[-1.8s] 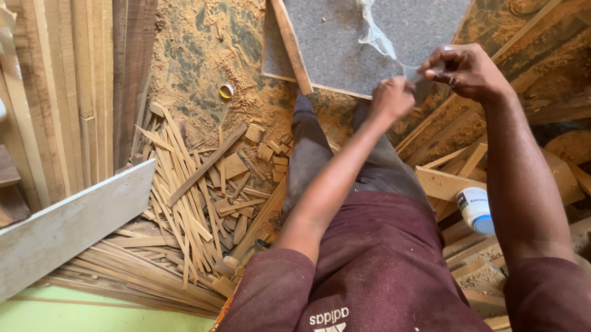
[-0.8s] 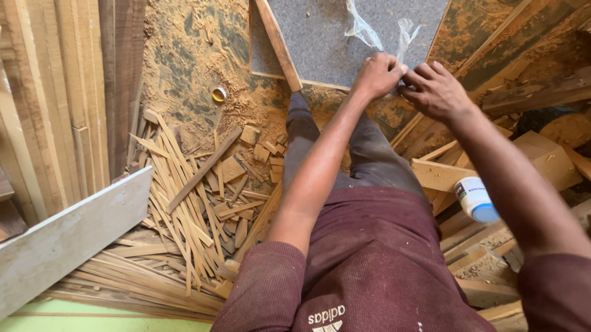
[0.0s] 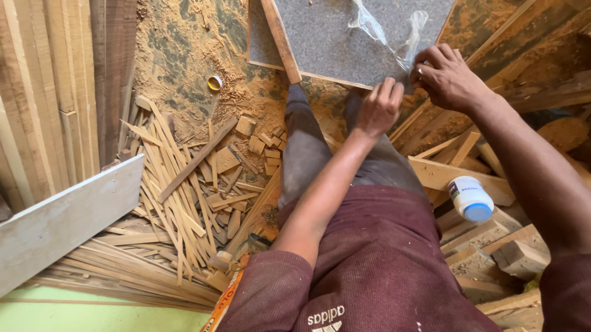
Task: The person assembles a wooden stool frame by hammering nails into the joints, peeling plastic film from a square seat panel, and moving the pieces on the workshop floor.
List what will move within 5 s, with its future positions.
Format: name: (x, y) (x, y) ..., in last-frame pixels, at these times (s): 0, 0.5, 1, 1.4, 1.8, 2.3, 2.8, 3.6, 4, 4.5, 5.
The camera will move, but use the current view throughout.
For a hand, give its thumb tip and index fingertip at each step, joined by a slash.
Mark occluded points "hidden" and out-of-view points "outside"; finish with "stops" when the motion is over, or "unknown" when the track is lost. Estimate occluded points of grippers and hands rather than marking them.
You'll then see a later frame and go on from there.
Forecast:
clear plastic film: (397, 46) (395, 49) (395, 52) (394, 52) (397, 41) (393, 35) (390, 36) (368, 44) (355, 22) (363, 37) (390, 59)
left hand: (394, 87)/(398, 87) (398, 89)/(395, 93) (397, 91)/(400, 84) (395, 92)/(392, 93) (416, 74)/(415, 81) (408, 57)/(408, 64) (400, 66)/(399, 45) (418, 55)/(426, 37) (383, 63)/(382, 57) (398, 59)/(395, 55) (385, 81)/(385, 52)
right hand: (419, 86)/(418, 81) (417, 85)/(415, 80) (417, 85)/(418, 81) (421, 79)/(422, 73) (430, 79)/(428, 75) (424, 61)/(424, 60) (429, 28)/(429, 37) (420, 53)/(425, 57) (454, 12)/(443, 3) (408, 85)/(405, 63) (422, 57)/(419, 58)

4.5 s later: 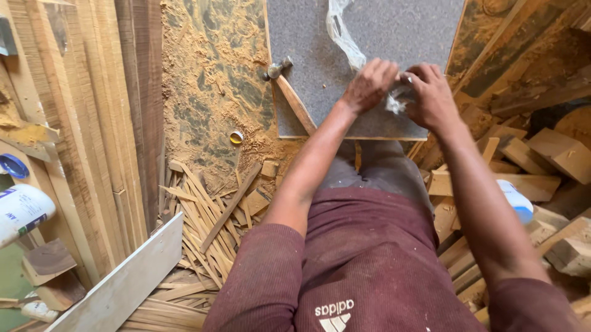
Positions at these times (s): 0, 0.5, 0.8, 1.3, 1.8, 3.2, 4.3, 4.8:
clear plastic film: (360, 61) (388, 76) (393, 69) (363, 60) (387, 55) (390, 55) (394, 61) (399, 55)
left hand: (395, 75)/(391, 72) (385, 96)/(381, 70) (382, 63)/(379, 61) (406, 52)/(407, 46) (359, 40)/(359, 37) (372, 18)/(372, 17) outside/(360, 2) outside
right hand: (408, 96)/(401, 77) (417, 70)/(414, 72) (416, 63)/(419, 64) (393, 72)/(401, 68) (406, 62)/(413, 60) (395, 63)/(392, 51) (398, 59)/(396, 48) (396, 57)/(393, 49)

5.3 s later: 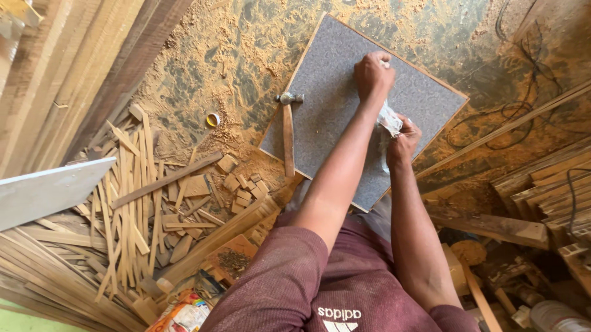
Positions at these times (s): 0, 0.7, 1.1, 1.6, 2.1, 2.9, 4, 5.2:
clear plastic film: (390, 120) (394, 114) (385, 120) (385, 125) (387, 129) (392, 128) (382, 125) (392, 148)
left hand: (383, 69)/(390, 59) (399, 114)/(401, 111) (392, 62)/(382, 80) (405, 66)/(398, 69) (412, 92)/(407, 94) (409, 83)/(403, 84) (378, 93)/(353, 100) (379, 151)/(368, 161)
right hand: (388, 120)/(390, 112) (383, 116)/(405, 100) (382, 115)/(387, 113) (384, 122)/(386, 117) (384, 117)/(385, 119) (388, 118)/(395, 114) (389, 125)/(393, 121) (427, 104)/(414, 111)

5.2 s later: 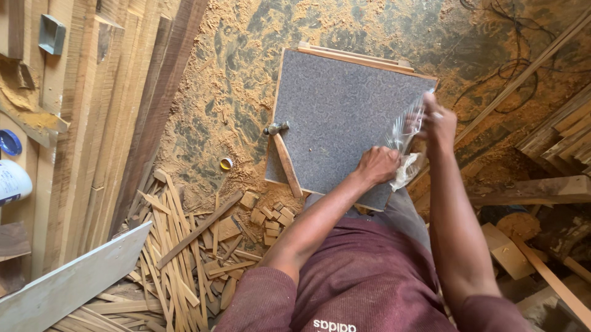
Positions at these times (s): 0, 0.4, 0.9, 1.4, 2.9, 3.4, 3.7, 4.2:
clear plastic film: (406, 148) (406, 158) (399, 168) (407, 179) (408, 190) (417, 177) (440, 192) (382, 165)
left hand: (394, 154)/(386, 165) (397, 160)/(391, 163) (389, 157)/(382, 164) (413, 155)/(405, 155) (412, 165)/(406, 168) (362, 121)/(351, 104) (415, 177)/(423, 168) (384, 146)/(381, 146)
right hand: (428, 99)/(418, 108) (426, 115)/(428, 124) (412, 159)/(418, 167) (403, 186)/(401, 182) (426, 187)/(406, 166) (412, 172)/(417, 162) (450, 181)/(445, 173) (378, 168)/(370, 160)

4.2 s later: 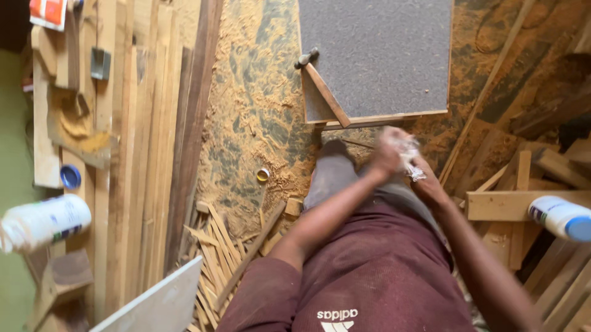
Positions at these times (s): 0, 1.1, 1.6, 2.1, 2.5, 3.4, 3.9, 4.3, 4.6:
clear plastic film: (408, 155) (312, 173) (335, 171) (361, 168) (352, 182) (273, 150) (208, 158) (111, 171) (58, 204)
left hand: (405, 135)/(403, 136) (312, 150)/(310, 147) (306, 175)/(335, 166) (348, 180)/(350, 160) (342, 165)/(348, 177) (289, 144)/(292, 137) (202, 136)/(209, 129) (138, 184)/(144, 172) (91, 210)/(91, 188)
right hand: (405, 158)/(395, 153) (392, 150)/(390, 143) (325, 174)/(326, 166) (373, 162)/(363, 160) (368, 206)/(360, 189) (330, 145)/(326, 155) (229, 162)/(234, 157) (180, 193)/(177, 179) (148, 228)/(138, 182)

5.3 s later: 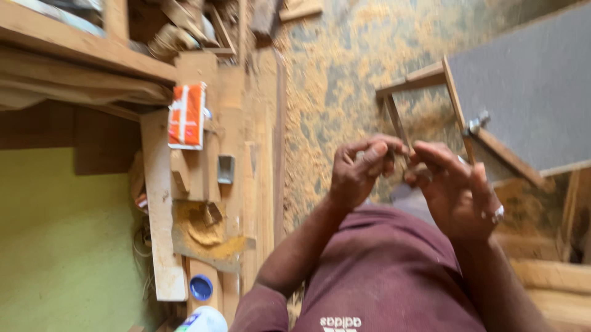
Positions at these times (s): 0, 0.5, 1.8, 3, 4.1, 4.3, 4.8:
left hand: (382, 149)/(397, 147) (382, 151)/(379, 164) (406, 167)/(413, 163) (403, 167)/(409, 172) (407, 174)/(404, 177) stops
right hand: (487, 167)/(423, 151) (461, 171)/(424, 143) (412, 168)/(415, 152) (407, 170)/(411, 163) (414, 176)/(410, 172) (411, 174)/(410, 173) (409, 172)/(418, 169)

